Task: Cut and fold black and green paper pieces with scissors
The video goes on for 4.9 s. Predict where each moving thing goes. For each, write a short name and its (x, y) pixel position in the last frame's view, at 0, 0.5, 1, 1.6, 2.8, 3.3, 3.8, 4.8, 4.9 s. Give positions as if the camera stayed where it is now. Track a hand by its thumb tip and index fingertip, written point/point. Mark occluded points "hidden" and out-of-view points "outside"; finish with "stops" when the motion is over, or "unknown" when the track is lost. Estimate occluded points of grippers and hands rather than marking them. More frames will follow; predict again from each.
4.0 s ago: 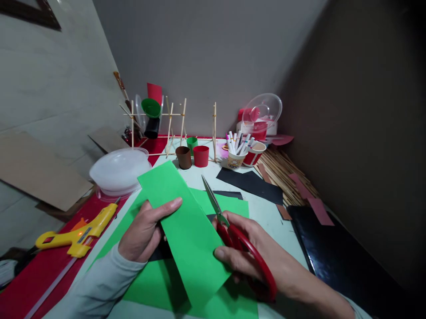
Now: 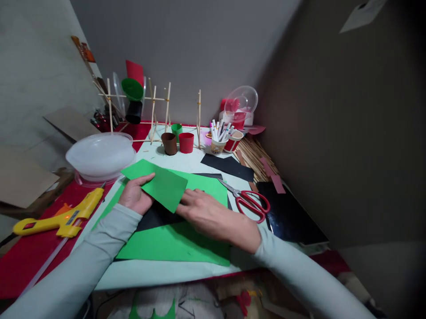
green paper strip: (158, 183) (156, 181) (162, 182) (210, 156) (150, 170) (141, 173) (134, 176) stops
black paper strip: (158, 217) (158, 217) (158, 217) (176, 212) (149, 202) (148, 200) stops
creased green paper sheet: (183, 229) (183, 229) (183, 229) (183, 229) (183, 229) (183, 229) (180, 208) (181, 201) (181, 200)
thin green paper sliver: hidden (188, 235) (208, 253) stops
left hand: (156, 176)/(160, 168) (156, 176)/(160, 167) (167, 172)/(164, 169) (181, 213)/(177, 202) (150, 165)/(143, 154) unknown
right hand: (184, 213)/(176, 214) (200, 229)/(201, 231) (188, 197)/(189, 177) (225, 170)/(221, 165) (186, 195)/(187, 196) (191, 215)/(193, 184) (184, 207)/(193, 183) (189, 179)/(190, 171) (190, 177)/(189, 170)

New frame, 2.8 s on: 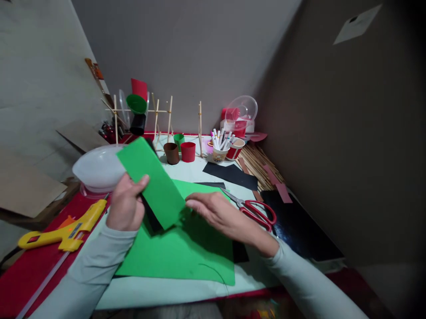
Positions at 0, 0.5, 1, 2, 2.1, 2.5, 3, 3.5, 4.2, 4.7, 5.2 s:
green paper strip: (152, 182) (144, 185) (137, 187) (137, 184) (137, 184) (135, 184) (133, 184) (175, 212) (169, 239) stops
black paper strip: (150, 215) (149, 213) (148, 210) (149, 212) (148, 212) (148, 211) (146, 210) (157, 236) (154, 236) stops
creased green paper sheet: (186, 232) (186, 232) (183, 221) (185, 213) (185, 212) (182, 213) (183, 214) (258, 229) (187, 181) (161, 185) (177, 186)
right hand: (188, 207)/(189, 207) (193, 227)/(196, 194) (187, 218)/(195, 193) (192, 189)/(192, 181) (192, 187)/(191, 179) (185, 196)/(190, 186) (187, 191)/(189, 188) (274, 194)/(267, 188) (204, 171)/(193, 177) (187, 215)/(168, 200) (217, 172)/(208, 163)

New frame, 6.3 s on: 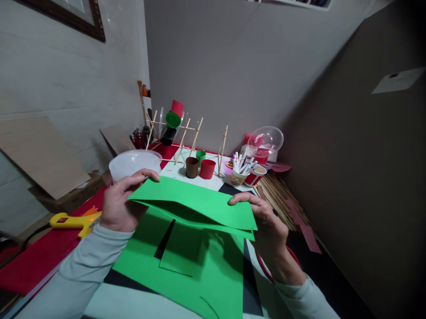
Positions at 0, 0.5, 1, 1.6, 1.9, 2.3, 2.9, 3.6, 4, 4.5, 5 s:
creased green paper sheet: (194, 206) (177, 201) (179, 208) (182, 214) (179, 222) (192, 225) (205, 236) (195, 216) (194, 226) (194, 232) (200, 232)
left hand: (148, 173)/(154, 174) (174, 180)/(176, 174) (192, 192)/(196, 191) (192, 193)/(196, 193) (176, 183)/(173, 176) (171, 185)/(168, 177) (206, 210)/(199, 217) (201, 197)/(188, 204) (205, 205)/(202, 212) (208, 209)/(199, 218) (206, 217)/(202, 226)
right hand: (247, 204)/(233, 205) (197, 222)/(197, 201) (198, 217)/(202, 239) (200, 219)/(202, 238) (199, 218)/(212, 241) (209, 222)/(222, 239) (212, 222)/(222, 235) (229, 202)/(216, 194) (231, 202)/(217, 200) (230, 197)/(217, 206) (212, 210)/(207, 220)

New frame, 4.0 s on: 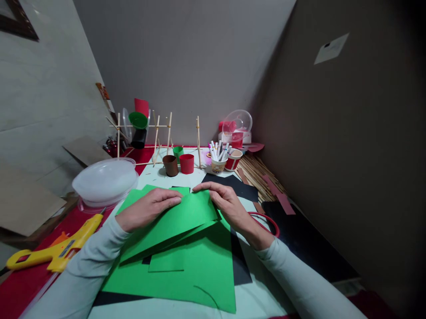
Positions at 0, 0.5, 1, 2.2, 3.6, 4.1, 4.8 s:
creased green paper sheet: (174, 223) (177, 229) (184, 227) (184, 229) (189, 220) (189, 221) (186, 210)
left hand: (182, 200)/(182, 208) (187, 203)/(181, 214) (189, 211)/(186, 221) (192, 212)/(189, 220) (190, 200)/(184, 208) (188, 199)/(183, 209) (171, 188)/(168, 198)
right hand: (207, 190)/(194, 192) (206, 186)/(196, 198) (190, 204)/(189, 213) (188, 208)/(191, 219) (196, 198)/(197, 209) (196, 198)/(196, 208) (203, 189)/(206, 201)

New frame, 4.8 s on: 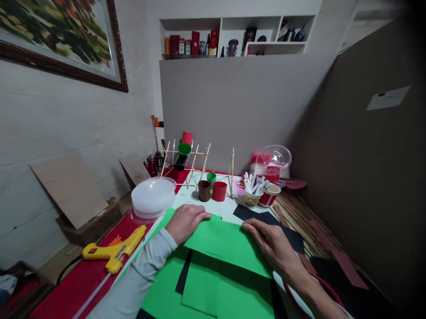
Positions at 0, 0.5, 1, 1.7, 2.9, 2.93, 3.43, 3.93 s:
creased green paper sheet: (223, 242) (222, 236) (226, 224) (214, 231) (226, 253) (227, 252) (234, 256) (236, 265)
left hand: (209, 214)/(205, 225) (206, 207)/(202, 206) (216, 208)/(213, 211) (224, 216)/(219, 213) (234, 227)/(227, 224) (235, 230)/(228, 225) (249, 249)/(241, 234) (250, 259)/(243, 247)
right hand: (244, 224)/(244, 237) (247, 222)/(245, 233) (252, 220)/(244, 226) (232, 233)/(234, 250) (241, 227)/(241, 246) (243, 226)/(242, 245) (250, 224)/(245, 232) (264, 217)/(263, 236)

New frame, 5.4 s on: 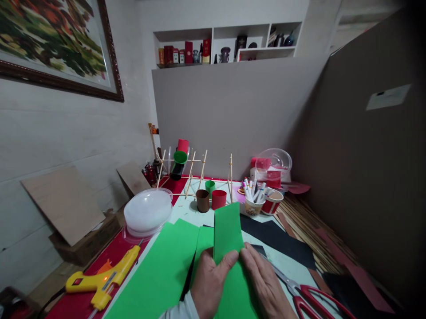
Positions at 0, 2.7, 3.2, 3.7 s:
creased green paper sheet: (231, 257) (227, 248) hidden hidden
left hand: (242, 249)/(245, 247) (228, 253)/(224, 258) unknown

